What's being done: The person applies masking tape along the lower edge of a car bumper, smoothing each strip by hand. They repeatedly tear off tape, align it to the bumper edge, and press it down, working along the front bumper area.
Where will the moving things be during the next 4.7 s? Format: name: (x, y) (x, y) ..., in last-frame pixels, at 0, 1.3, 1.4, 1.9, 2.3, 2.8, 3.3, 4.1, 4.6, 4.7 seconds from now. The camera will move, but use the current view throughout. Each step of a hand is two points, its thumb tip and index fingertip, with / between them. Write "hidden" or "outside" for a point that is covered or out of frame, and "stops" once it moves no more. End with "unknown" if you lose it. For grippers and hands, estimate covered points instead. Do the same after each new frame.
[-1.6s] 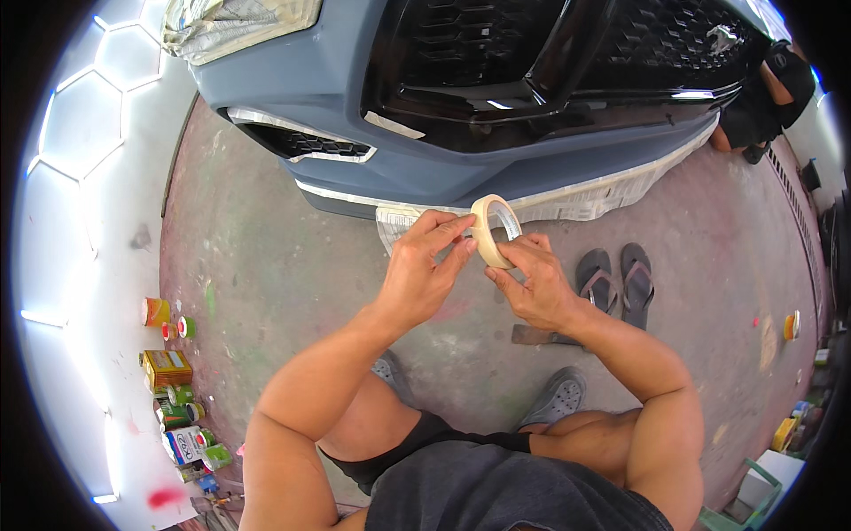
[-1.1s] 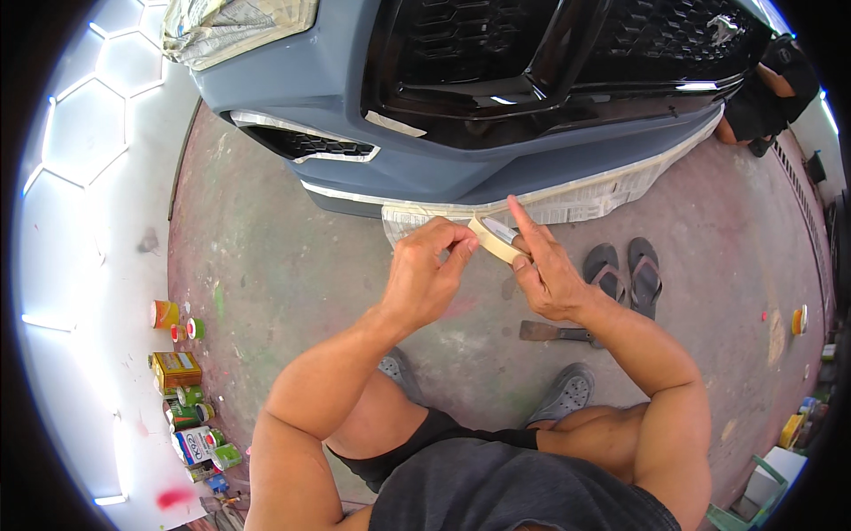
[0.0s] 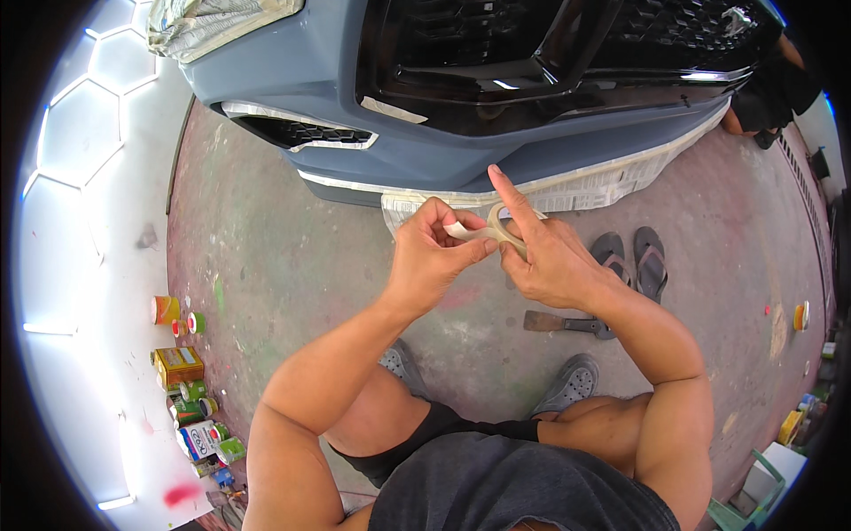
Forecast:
masking tape roll: (511, 228) (515, 260) (527, 279) (556, 323) (547, 322) (547, 322) (547, 322) (547, 322) hidden hidden
masking tape strip: hidden (429, 214) (430, 209) (448, 207) (441, 188) (429, 169) (436, 175) (457, 170) (426, 144) (425, 143)
left hand: (485, 237)/(453, 231) (461, 221)/(438, 230) (450, 212)/(430, 210) (435, 207)/(428, 207) (433, 193)/(421, 193) (407, 167)/(397, 163) (400, 177)/(392, 181) (425, 177)/(448, 186) (404, 140)/(406, 145) (403, 138)/(404, 144)
right hand: (509, 252)/(500, 165) (497, 283)/(500, 285) (512, 309)/(512, 307) (517, 299)/(520, 290) (459, 191)/(455, 182) (453, 182)/(458, 180) (465, 188)/(473, 190) (484, 183)/(486, 180) (463, 166)/(462, 159) (462, 164)/(460, 157)

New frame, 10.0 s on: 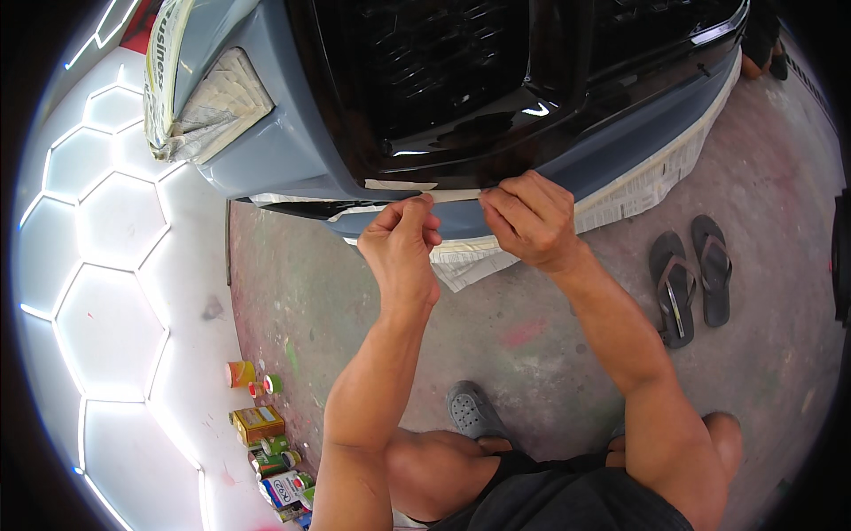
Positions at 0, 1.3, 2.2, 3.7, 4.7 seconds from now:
left hand: (423, 195)/(431, 204) (427, 192)/(426, 186) (358, 186)/(344, 186) (365, 193)/(341, 199) (459, 212)/(468, 186)
right hand: (489, 200)/(492, 196) (488, 191)/(494, 189) (516, 167)/(526, 174) (499, 197)/(476, 187) (551, 206)/(507, 168)

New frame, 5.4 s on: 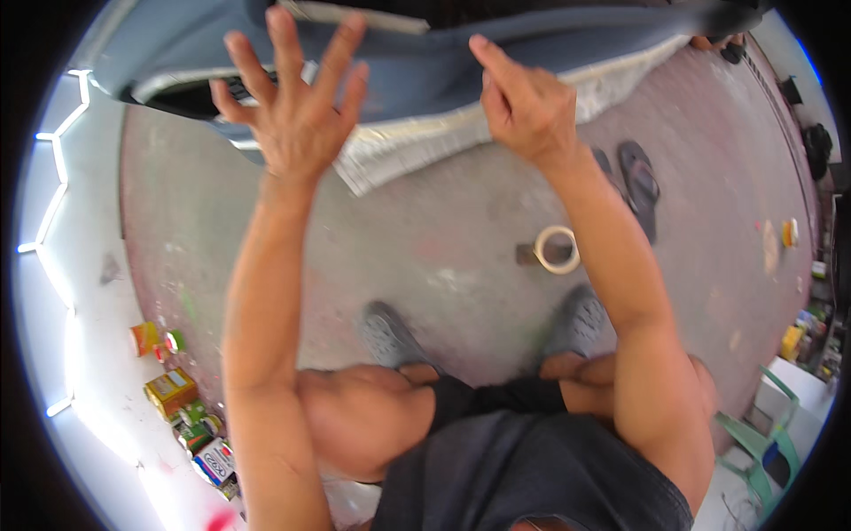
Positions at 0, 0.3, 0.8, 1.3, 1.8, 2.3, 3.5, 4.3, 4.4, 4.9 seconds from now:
masking tape roll: (557, 250) (557, 250) (556, 250) (616, 187) stops
black-handled putty knife: (537, 254) (537, 254) (537, 254) (537, 254) (531, 218) (325, 14) (296, 64) (378, 60) (390, 60) (506, 45)
left hand: (353, 71)/(349, 21) (308, 63)/(323, 17) (302, 32)/outside unknown
right hand: (495, 79)/(473, 41) (545, 201)/(547, 197) (565, 275)/(569, 266) (580, 217)/(589, 208) (555, 236)/(540, 211) (452, 65)/(436, 41) (451, 51)/(432, 34) (494, 53)/(472, 36) (499, 54)/(478, 38) (568, 70)/(562, 59)

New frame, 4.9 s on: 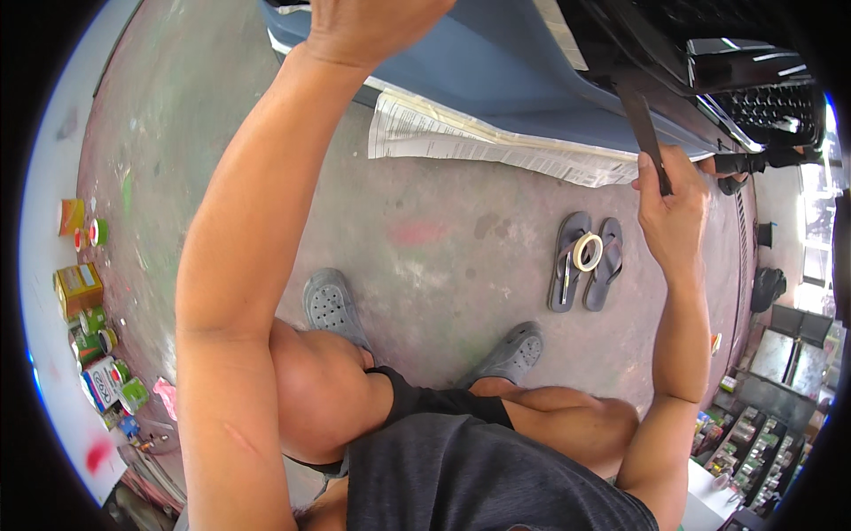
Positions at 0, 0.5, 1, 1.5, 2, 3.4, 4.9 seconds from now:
masking tape roll: (588, 252) (588, 252) (588, 252) (588, 252) (592, 243) (542, 191) (527, 226)
black-handled putty knife: (645, 135) (533, 277) (540, 286) stops
right hand: (641, 160)/(640, 149) (524, 280)/(524, 264) (527, 245)/(525, 221) (608, 245)/(610, 240) (576, 243)/(580, 243) (535, 235)/(531, 210) (523, 223)/(504, 206)

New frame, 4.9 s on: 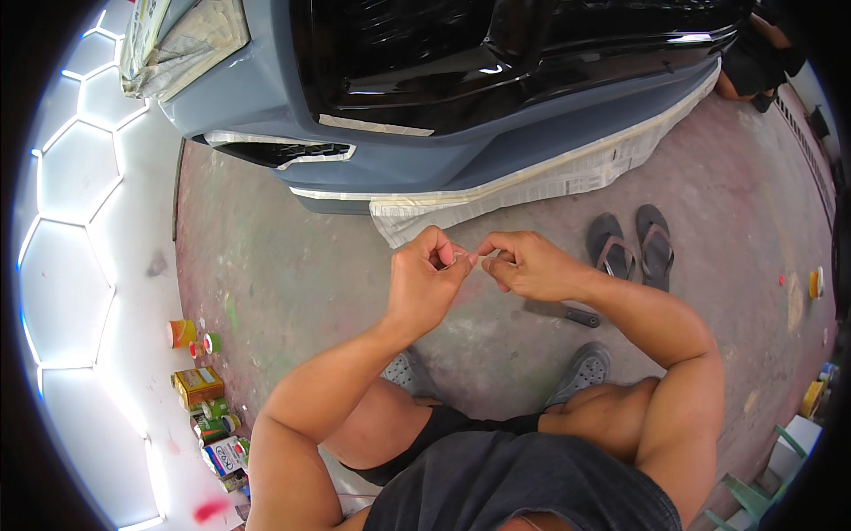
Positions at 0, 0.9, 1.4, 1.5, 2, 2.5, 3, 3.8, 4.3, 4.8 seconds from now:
masking tape roll: (495, 268) (525, 293) (522, 277) (529, 278) (596, 263) (614, 256) (608, 275) (617, 271) (623, 267) (623, 267)
masking tape strip: hidden (455, 260) (470, 261) (478, 264) (469, 227) (478, 225) (469, 234) (485, 241) (471, 257) (465, 244)
left hand: (470, 258)/(442, 264) (469, 251)/(437, 254) (482, 257)/(456, 255) (490, 260)/(465, 257) (465, 222)/(443, 220) (467, 224)/(449, 215) (460, 237)/(458, 230) (474, 246)/(472, 234) (457, 254)/(451, 242) (441, 247)/(433, 241)
right hand: (487, 267)/(477, 257) (482, 268)/(483, 284) (496, 268)/(502, 288) (505, 268)/(512, 289) (562, 281)/(566, 279) (592, 264)/(608, 253) (598, 256)/(607, 249) (508, 244)/(510, 240) (492, 259)/(499, 256) (502, 236)/(502, 224)

